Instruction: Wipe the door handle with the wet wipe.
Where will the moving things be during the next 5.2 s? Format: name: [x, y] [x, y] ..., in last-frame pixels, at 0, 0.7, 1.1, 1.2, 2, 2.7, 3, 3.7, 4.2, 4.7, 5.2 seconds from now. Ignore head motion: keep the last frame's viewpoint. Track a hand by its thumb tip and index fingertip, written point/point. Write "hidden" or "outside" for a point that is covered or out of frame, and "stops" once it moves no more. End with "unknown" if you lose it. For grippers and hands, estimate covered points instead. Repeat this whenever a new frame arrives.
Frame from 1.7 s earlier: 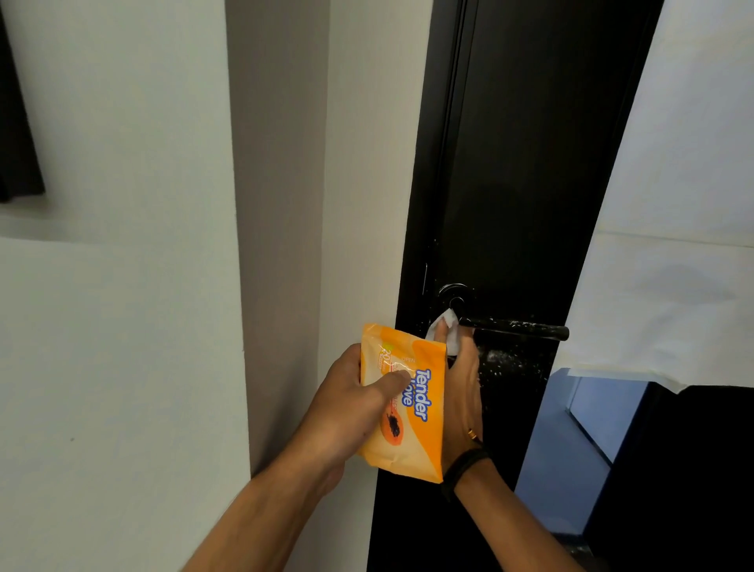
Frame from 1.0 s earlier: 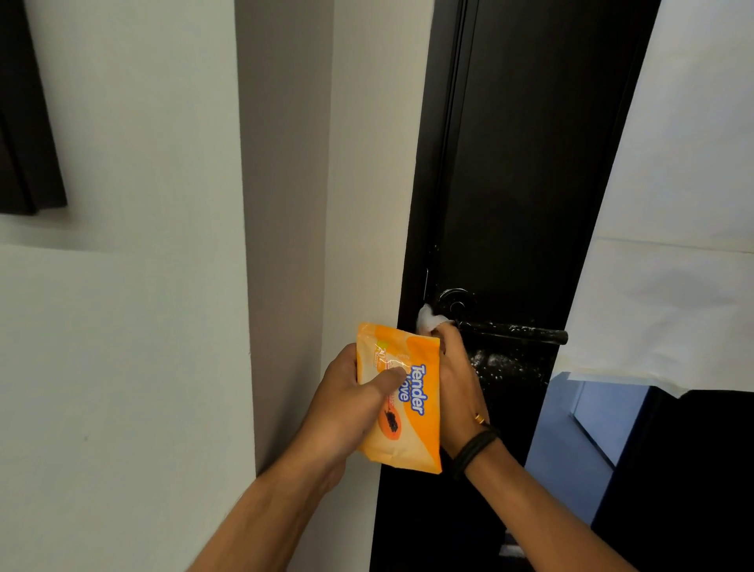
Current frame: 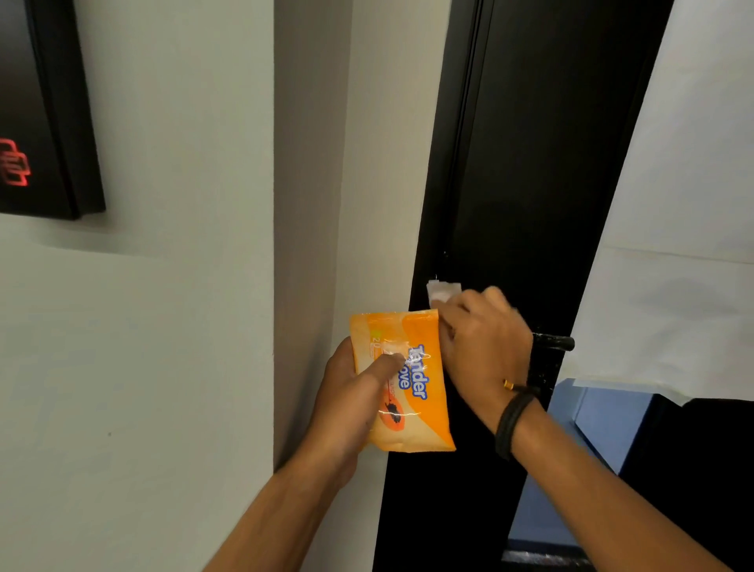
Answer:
orange wet wipe pack: [402, 381] [402, 398] [405, 403] [405, 402] [401, 403] [405, 407] [402, 404] [399, 406] [401, 410] [397, 412] [393, 412]
white wet wipe: [443, 292] [450, 287] [447, 296] [448, 293] [479, 296] [486, 309] [488, 307] [498, 375] [534, 363] [547, 338] [526, 368]
left hand: [399, 352]/[387, 342] [399, 364]/[391, 353] [403, 367]/[393, 355] [402, 367]/[391, 355] [398, 373]/[393, 361] [404, 374]/[399, 362] [401, 376]/[400, 366] [399, 378]/[396, 368] [401, 382]/[402, 372] [397, 384]/[399, 377] [395, 386]/[396, 378]
right hand: [440, 320]/[443, 321] [458, 280]/[449, 282] [463, 298]/[434, 300] [468, 295]/[439, 296] [484, 296]/[471, 291] [489, 310]/[481, 299] [489, 309]/[487, 310] [502, 382]/[499, 371] [535, 365]/[534, 357] [549, 350]/[544, 341] [529, 368]/[529, 370]

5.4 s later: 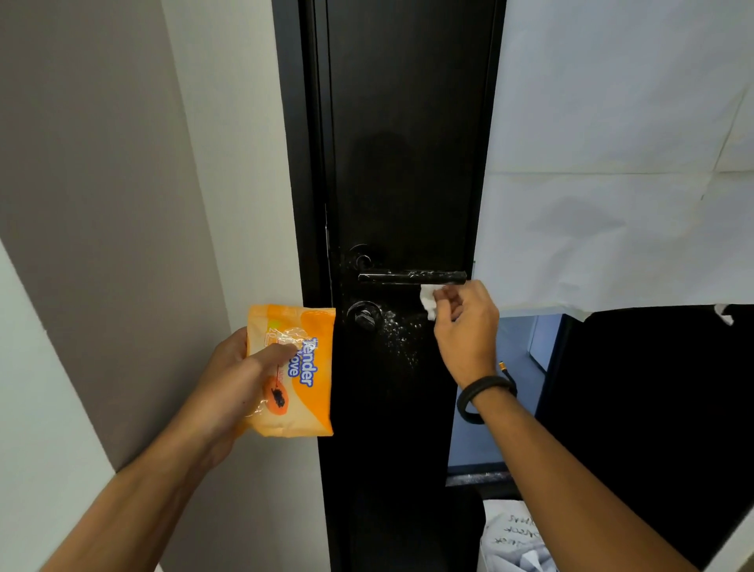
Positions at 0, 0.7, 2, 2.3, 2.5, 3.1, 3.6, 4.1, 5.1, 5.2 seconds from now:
orange wet wipe pack: [290, 370] [293, 370] [294, 373] [295, 373] [295, 377] [296, 380] [304, 389] stops
white wet wipe: [432, 301] [363, 276] [451, 277] [458, 271] [452, 277] [447, 305] [432, 355] [410, 350] [386, 340] [383, 347]
left hand: [288, 344]/[291, 338] [290, 342]/[292, 334] [292, 347]/[296, 340] [294, 347]/[296, 341] [295, 350]/[296, 343] [297, 354]/[301, 345] [306, 358]/[310, 352] stops
right hand: [442, 294]/[440, 296] [382, 298]/[364, 275] [454, 279]/[462, 269] [470, 266]/[469, 262] [454, 281]/[455, 272] [462, 298]/[453, 299] [438, 353]/[433, 356] [414, 351]/[408, 352] [390, 342]/[387, 328] [389, 348]/[383, 334]

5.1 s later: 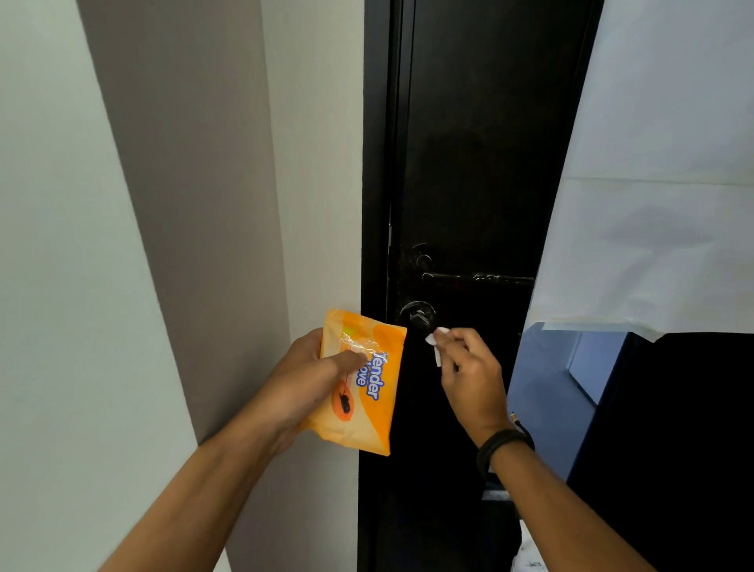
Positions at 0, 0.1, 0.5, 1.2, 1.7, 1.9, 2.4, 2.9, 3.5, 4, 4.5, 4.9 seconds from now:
white wet wipe: [436, 343] [432, 350] [451, 373] [390, 308] [425, 319] [430, 308] [396, 293] [429, 332] [433, 337] [406, 295] stops
left hand: [361, 353]/[361, 344] [360, 353]/[360, 346] [360, 353]/[359, 345] [362, 355]/[358, 346] [358, 354]/[354, 344] [360, 353]/[355, 343] [358, 350]/[353, 340] [353, 350]/[350, 340] [349, 345]/[346, 335] stops
right hand: [439, 346]/[437, 331] [438, 352]/[433, 337] [456, 372]/[452, 367] [406, 319]/[399, 308] [425, 326]/[426, 311] [434, 318]/[431, 301] [390, 305]/[396, 310] [418, 340]/[432, 322] [431, 341]/[451, 328] [432, 325]/[400, 306] [439, 341]/[402, 300] [438, 329]/[405, 307]

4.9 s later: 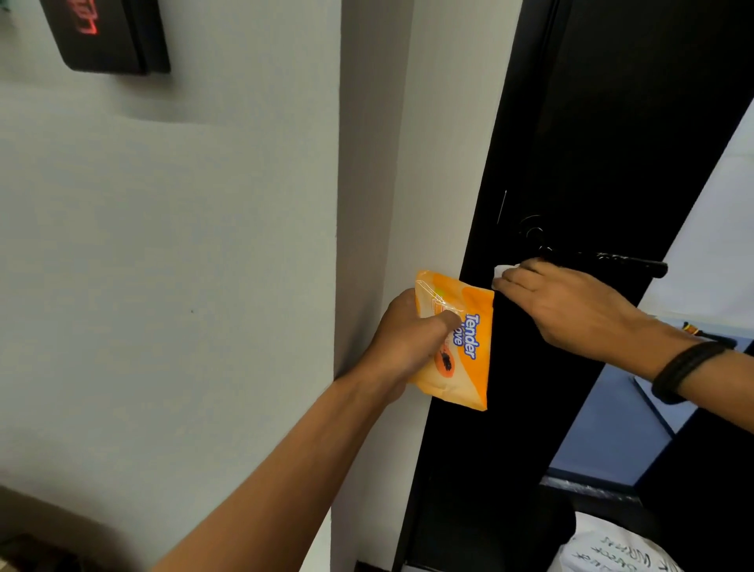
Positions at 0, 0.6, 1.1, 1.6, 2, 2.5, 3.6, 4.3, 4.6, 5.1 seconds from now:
orange wet wipe pack: [452, 340] [451, 341] [454, 344] [450, 343] [448, 345] [445, 339] [444, 330] [438, 315] [439, 318] [441, 322]
white wet wipe: [503, 272] [500, 273] [510, 271] [532, 292] [493, 309] [523, 305] [492, 302] [510, 227] [506, 247] [501, 254]
left hand: [456, 310]/[445, 299] [456, 311]/[446, 300] [457, 314]/[455, 308] [453, 314]/[454, 309] [452, 321]/[455, 317] [448, 310]/[443, 304] [444, 300]/[439, 291] [437, 284]/[427, 276] [439, 290]/[429, 282] [441, 293]/[429, 283]
right hand: [540, 308]/[506, 281] [499, 340]/[504, 288] [508, 337]/[510, 282] [543, 300]/[533, 276] [492, 313]/[499, 315] [531, 302]/[532, 286] [476, 325]/[480, 307] [478, 284]/[507, 226] [469, 285]/[509, 239] [495, 286]/[495, 260]

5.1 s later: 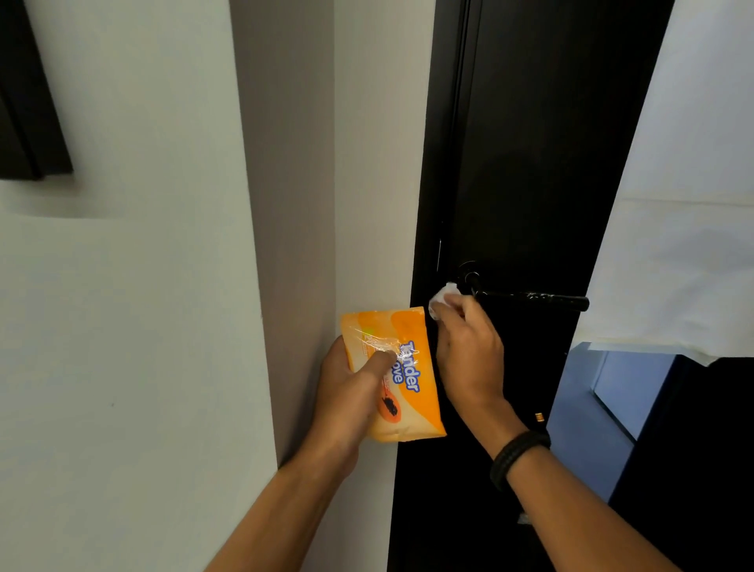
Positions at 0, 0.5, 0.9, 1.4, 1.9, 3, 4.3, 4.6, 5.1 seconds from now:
orange wet wipe pack: [392, 374] [395, 377] [395, 383] [396, 386] [396, 387] [394, 394] [393, 397] [390, 400] [400, 411]
white wet wipe: [444, 298] [453, 248] [472, 250] [467, 265] [485, 259] [581, 283] [488, 339] [477, 324] [522, 369]
left hand: [389, 345]/[378, 335] [389, 350]/[380, 338] [390, 353]/[383, 344] [393, 359]/[387, 349] [392, 361]/[386, 350] [391, 369]/[392, 361] [390, 372]/[391, 364] [389, 374]/[388, 365] [405, 389]/[399, 376]
right hand: [443, 329]/[439, 304] [445, 267]/[453, 270] [475, 248]/[472, 247] [455, 280]/[467, 254] [472, 254]/[469, 243] [584, 292]/[575, 275] [491, 341]/[491, 341] [480, 337]/[479, 330] [541, 378]/[522, 360]

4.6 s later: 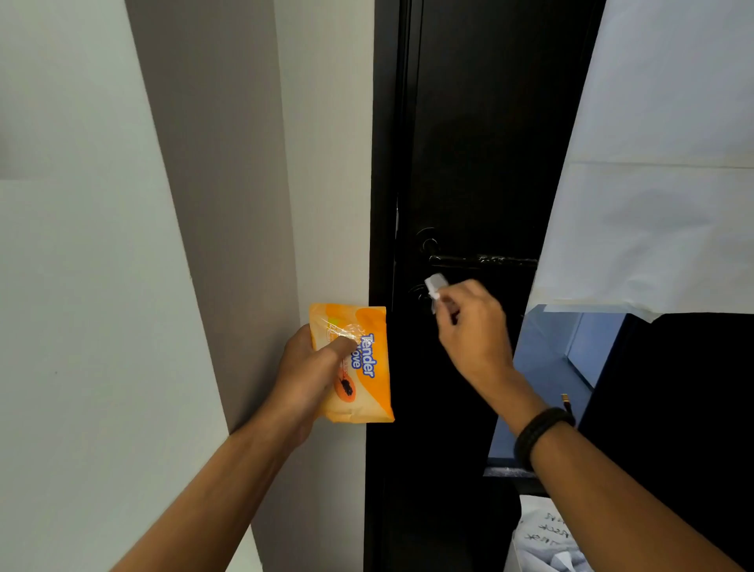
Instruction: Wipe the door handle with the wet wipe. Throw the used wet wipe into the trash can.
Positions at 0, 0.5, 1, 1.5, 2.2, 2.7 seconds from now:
orange wet wipe pack: [351, 363] [359, 373] [429, 451] [483, 476] outside outside
white wet wipe: [437, 289] [476, 329] [511, 404] [564, 434] outside outside
left hand: [349, 339]/[350, 331] [363, 352]/[359, 340] [439, 435]/[396, 384] [490, 455]/[447, 395] outside outside/[492, 566]
right hand: [439, 302]/[439, 295] [493, 337]/[477, 322] [519, 413]/[511, 395] [568, 445]/[565, 423] outside outside

